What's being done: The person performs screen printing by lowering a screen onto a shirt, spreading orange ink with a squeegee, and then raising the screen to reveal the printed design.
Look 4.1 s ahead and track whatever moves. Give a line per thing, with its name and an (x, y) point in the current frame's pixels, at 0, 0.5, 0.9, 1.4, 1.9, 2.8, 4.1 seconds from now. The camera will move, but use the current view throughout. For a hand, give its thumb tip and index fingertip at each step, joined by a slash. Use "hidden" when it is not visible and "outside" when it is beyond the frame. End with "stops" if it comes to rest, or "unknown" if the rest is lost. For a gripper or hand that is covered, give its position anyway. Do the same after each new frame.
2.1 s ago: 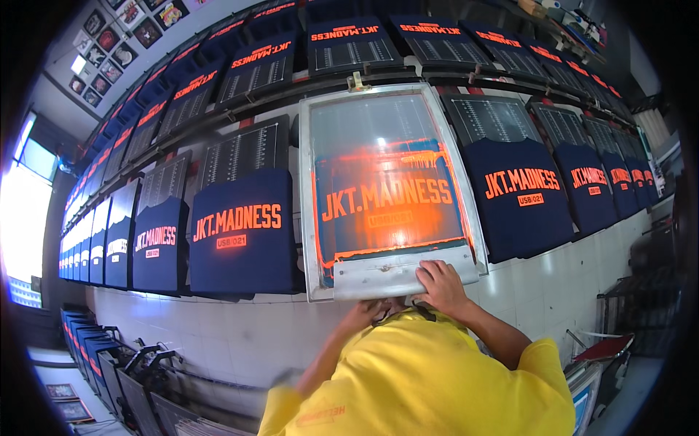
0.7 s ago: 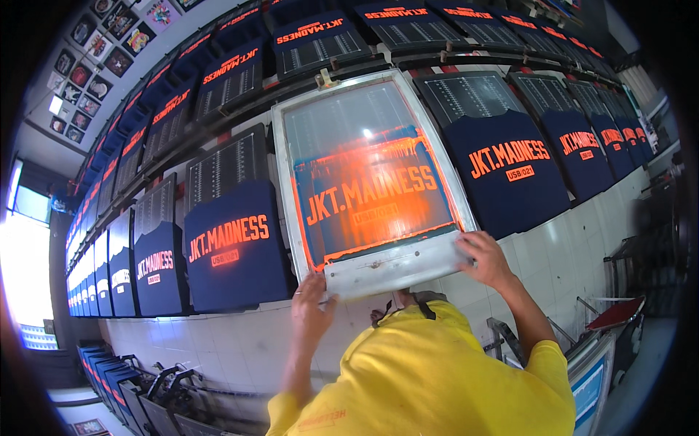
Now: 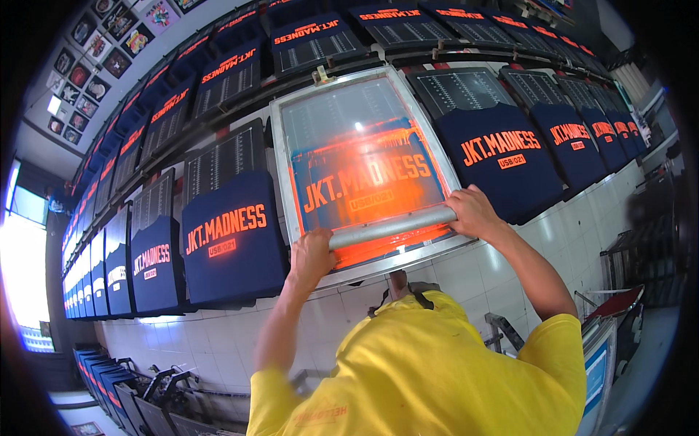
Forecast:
metal-handled squeegee: (390, 229) (394, 234) (392, 229) (367, 156) (376, 212) (359, 173) (386, 255)
left hand: (326, 252)/(328, 241) (331, 258)/(334, 244) (330, 255)/(334, 240) (311, 181)/(315, 172) (310, 237)/(317, 224) (300, 199)/(305, 185) (329, 285)/(333, 264)
right hand: (452, 222)/(454, 212) (455, 225)/(451, 213) (456, 218)/(452, 210) (422, 139)/(419, 135) (441, 198)/(436, 189) (416, 164)/(414, 156) (444, 258)/(444, 238)

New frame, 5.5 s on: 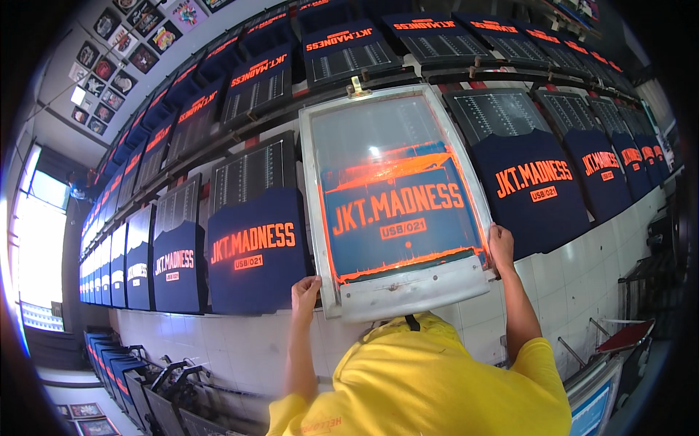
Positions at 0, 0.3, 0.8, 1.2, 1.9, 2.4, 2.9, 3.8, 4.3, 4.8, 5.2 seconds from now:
aluminium screen printing frame: (391, 194) (388, 194) (299, 219) (259, 239) (255, 230) (257, 227) (258, 226) (253, 224) (239, 234) (252, 232) (255, 228)
metal-handled squeegee: (413, 291) (411, 293) (320, 318) (278, 319) (275, 308) (277, 306) (279, 308) (267, 314) (256, 312) (258, 302) (252, 242)
left hand: (318, 277)/(321, 280) (313, 278)/(316, 279) (235, 297)/(244, 297) (208, 302)/(216, 303) (211, 289)/(215, 297) (210, 288)/(216, 292) (215, 290)/(218, 292) (208, 292)/(213, 300) (199, 301)/(208, 303) (261, 318)/(279, 326) (270, 320)/(279, 333)
right hand: (493, 223)/(490, 234) (496, 226)/(494, 239) (414, 258)/(410, 272) (353, 274)/(356, 278) (344, 262)/(348, 271) (348, 259)/(351, 267) (345, 261)/(348, 265) (332, 266)/(336, 268) (284, 306)/(280, 290) (270, 308)/(262, 298) (260, 248)/(254, 238)

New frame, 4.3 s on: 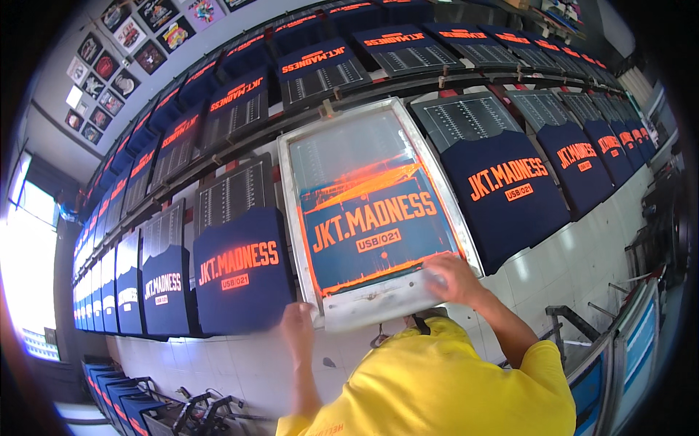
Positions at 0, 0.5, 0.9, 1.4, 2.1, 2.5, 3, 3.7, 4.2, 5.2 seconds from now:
metal-handled squeegee: (390, 300) (387, 289) (371, 220) (355, 184) (390, 283) (373, 192) (381, 220) (400, 296) stops
left hand: (302, 303)/(310, 306) (385, 310)/(398, 316) (390, 311)/(396, 326) (386, 313)/(392, 328) (387, 313)/(391, 325) (385, 314)/(390, 327) (385, 316)/(390, 330) (388, 318)/(392, 322) (302, 310)/(308, 304) (318, 312)/(304, 299)
right hand: (433, 281)/(429, 262) (413, 288)/(406, 277) (394, 222)/(389, 209) (374, 188)/(370, 176) (414, 275)/(411, 268) (391, 194)/(394, 185) (400, 220)/(398, 214) (415, 315)/(415, 289) (473, 239)/(473, 229) (462, 265)/(466, 249)

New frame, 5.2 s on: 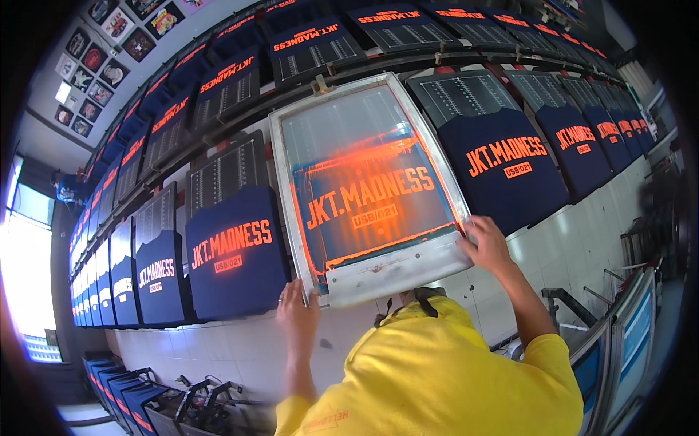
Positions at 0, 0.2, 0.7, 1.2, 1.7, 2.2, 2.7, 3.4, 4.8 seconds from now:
metal-handled squeegee: (398, 271) (397, 271) (393, 243) (395, 253) (390, 228) (364, 164) (381, 251) (360, 198) (374, 203)
left hand: (314, 291)/(300, 278) (345, 310)/(345, 286) (328, 268)/(330, 255) (332, 281)/(335, 263) (328, 260)/(332, 243) (307, 192)/(311, 185) (316, 278)/(321, 265) (303, 224)/(306, 212) (313, 238)/(317, 220)
right hand: (461, 242)/(465, 226) (465, 275)/(451, 248) (457, 235)/(457, 225) (459, 244)/(456, 234) (453, 212)/(449, 207) (420, 148)/(419, 143) (449, 234)/(445, 229) (422, 182)/(420, 179) (436, 188)/(432, 184)

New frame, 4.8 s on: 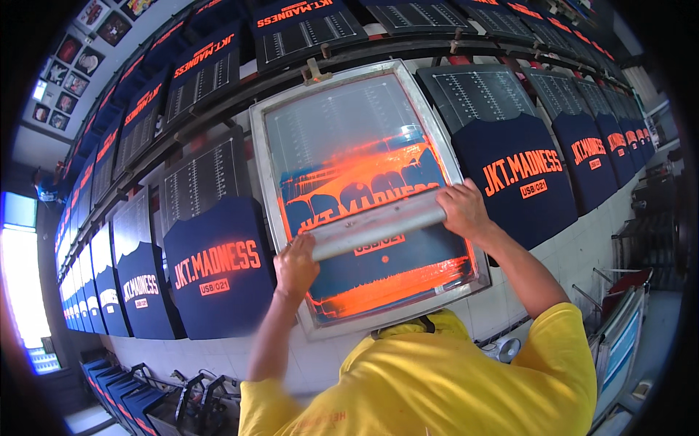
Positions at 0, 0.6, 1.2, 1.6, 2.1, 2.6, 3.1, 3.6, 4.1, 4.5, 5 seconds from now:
aluminium screen printing frame: (358, 191) (358, 191) (358, 191) (358, 191) (363, 193) (360, 191) (358, 189) (300, 201) (213, 315) (206, 345) (195, 297)
metal-handled squeegee: (377, 223) (359, 182) (394, 292) (395, 297) (393, 294) (392, 293) (393, 294) (349, 320) (298, 387) (301, 401) (265, 372)
left hand: (306, 260)/(311, 239) (287, 210)/(292, 200) (319, 317)/(324, 302) (329, 329)/(332, 309) (293, 294)/(287, 289) (286, 288)/(285, 287) (279, 285)/(289, 289) (231, 321)/(241, 321) (210, 423)/(220, 414) outside (191, 397)/(202, 393)
right hand: (448, 206)/(443, 202) (435, 162)/(433, 158) (463, 270)/(460, 268) (444, 299)/(451, 276) (476, 239)/(482, 228) (475, 224)/(471, 224) (475, 220)/(470, 231) (439, 231)/(433, 241) (312, 293)/(315, 299) (291, 313)/(297, 316) (281, 289)/(287, 295)

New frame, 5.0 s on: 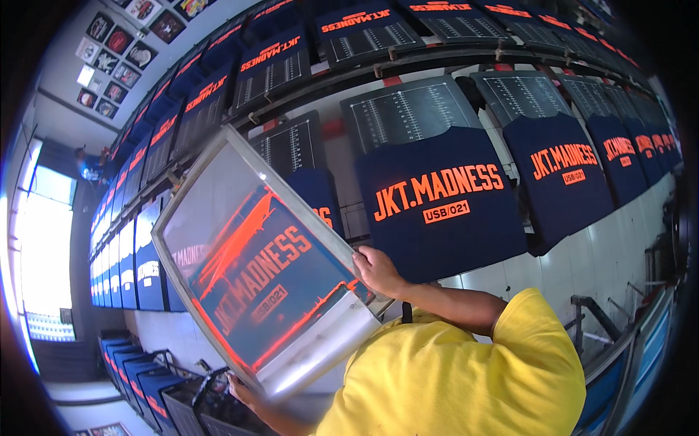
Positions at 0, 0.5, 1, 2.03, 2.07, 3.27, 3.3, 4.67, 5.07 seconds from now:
aluminium screen printing frame: (257, 264) (263, 231) (281, 226) (284, 215) (283, 215) (287, 214) (288, 214) (281, 220) (280, 217)
metal-handled squeegee: (319, 347) (286, 316) (297, 311) (306, 301) (306, 300) (296, 301) (297, 301) (285, 294) (273, 219)
left hand: (225, 373)/(238, 370) (210, 297)/(223, 303) (224, 286)/(232, 293) (234, 283)/(241, 283) (234, 283)/(241, 283) (230, 282)/(233, 291) (230, 282)/(233, 291) (293, 314)/(308, 320) (299, 316)/(307, 330)
right hand: (355, 253)/(358, 262) (360, 254)/(365, 255) (385, 261)/(386, 265) (385, 247)/(389, 254) (384, 248)/(388, 255) (374, 251)/(376, 252) (374, 251)/(376, 251) (302, 298)/(296, 289) (289, 225)/(284, 213)

